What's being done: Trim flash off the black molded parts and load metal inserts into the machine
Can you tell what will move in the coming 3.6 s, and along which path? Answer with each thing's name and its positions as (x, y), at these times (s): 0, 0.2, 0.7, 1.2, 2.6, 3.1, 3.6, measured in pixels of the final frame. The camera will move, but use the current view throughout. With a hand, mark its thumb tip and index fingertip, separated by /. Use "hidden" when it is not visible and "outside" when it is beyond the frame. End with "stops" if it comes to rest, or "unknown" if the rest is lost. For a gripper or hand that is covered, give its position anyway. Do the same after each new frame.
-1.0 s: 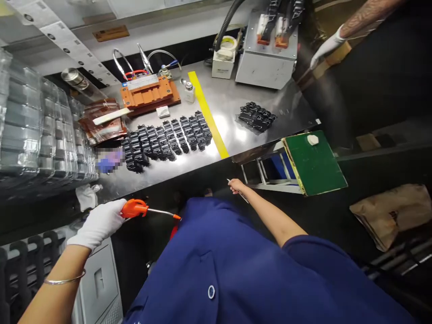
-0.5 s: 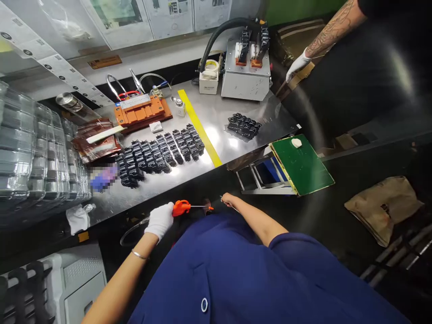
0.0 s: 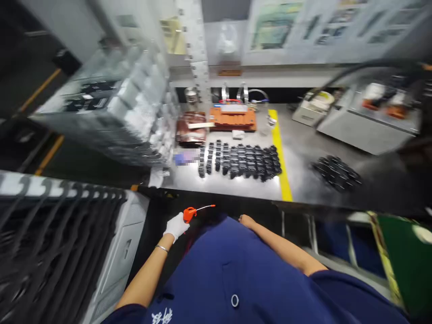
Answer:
orange air blow gun: (190, 214) (159, 228) (143, 223) (215, 188) (321, 175) (287, 154) (315, 147)
flat cream stick: (200, 125) (200, 125) (200, 125) (200, 125) (202, 125) (196, 125) (187, 130)
left hand: (188, 224)/(185, 221) (168, 229)/(165, 233) (153, 215)/(156, 222) (214, 193)/(213, 191) (213, 124)/(208, 122) (199, 126)/(194, 128) (231, 137)/(229, 135)

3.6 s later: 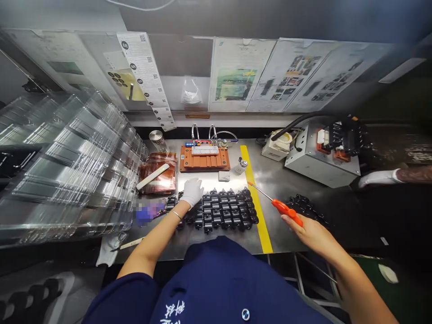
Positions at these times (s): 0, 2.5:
left hand: (202, 187)/(200, 182) outside

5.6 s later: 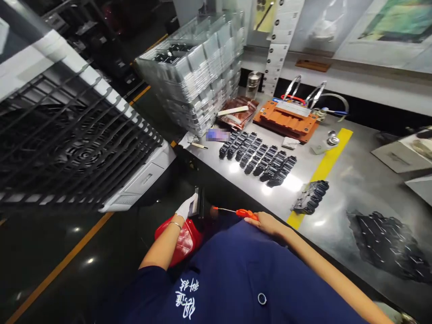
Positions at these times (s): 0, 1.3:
orange air blow gun: (246, 214) (205, 206)
bunch of black molded parts: (198, 204) (183, 189)
left hand: (201, 197)/(202, 198) (183, 181)/(182, 184)
right hand: (243, 218)/(253, 227) (201, 208)/(214, 213)

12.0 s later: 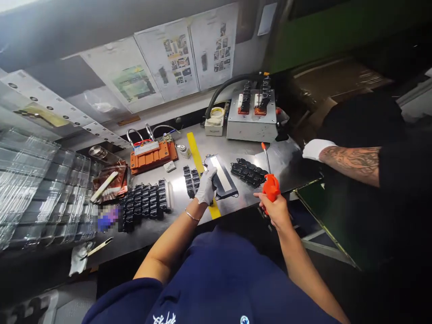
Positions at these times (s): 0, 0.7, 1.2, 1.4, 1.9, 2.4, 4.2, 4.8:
orange air blow gun: (271, 187) (266, 176) (272, 175) (272, 175) (308, 169) (222, 208) (188, 243) (179, 249)
bunch of black molded parts: hidden (240, 173) (245, 173) (244, 172) (193, 166) (184, 193) (185, 189) (185, 189)
bunch of black molded parts: (164, 195) (164, 195) (164, 195) (164, 195) (164, 195) (164, 195) (126, 248) (118, 243)
right hand: (255, 193)/(257, 191) (255, 183)/(257, 177) (261, 183)/(264, 177) (261, 183)/(264, 178) (286, 174)/(290, 175) (222, 218)/(224, 218) (177, 256)/(187, 257) (169, 263)/(184, 262)

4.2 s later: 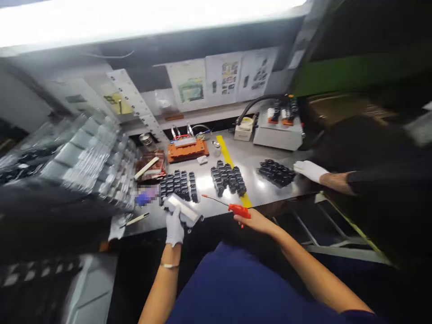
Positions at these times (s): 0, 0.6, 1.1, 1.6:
orange air blow gun: (239, 211) (230, 216) (199, 254) (184, 254)
bunch of black molded parts: (183, 211) (174, 207) (162, 256) (146, 315)
left hand: (180, 206)/(181, 207) (166, 206)/(163, 206) unknown
right hand: (231, 218)/(236, 224) (223, 224)/(232, 228) (200, 268)/(213, 254) (182, 269)/(197, 256)

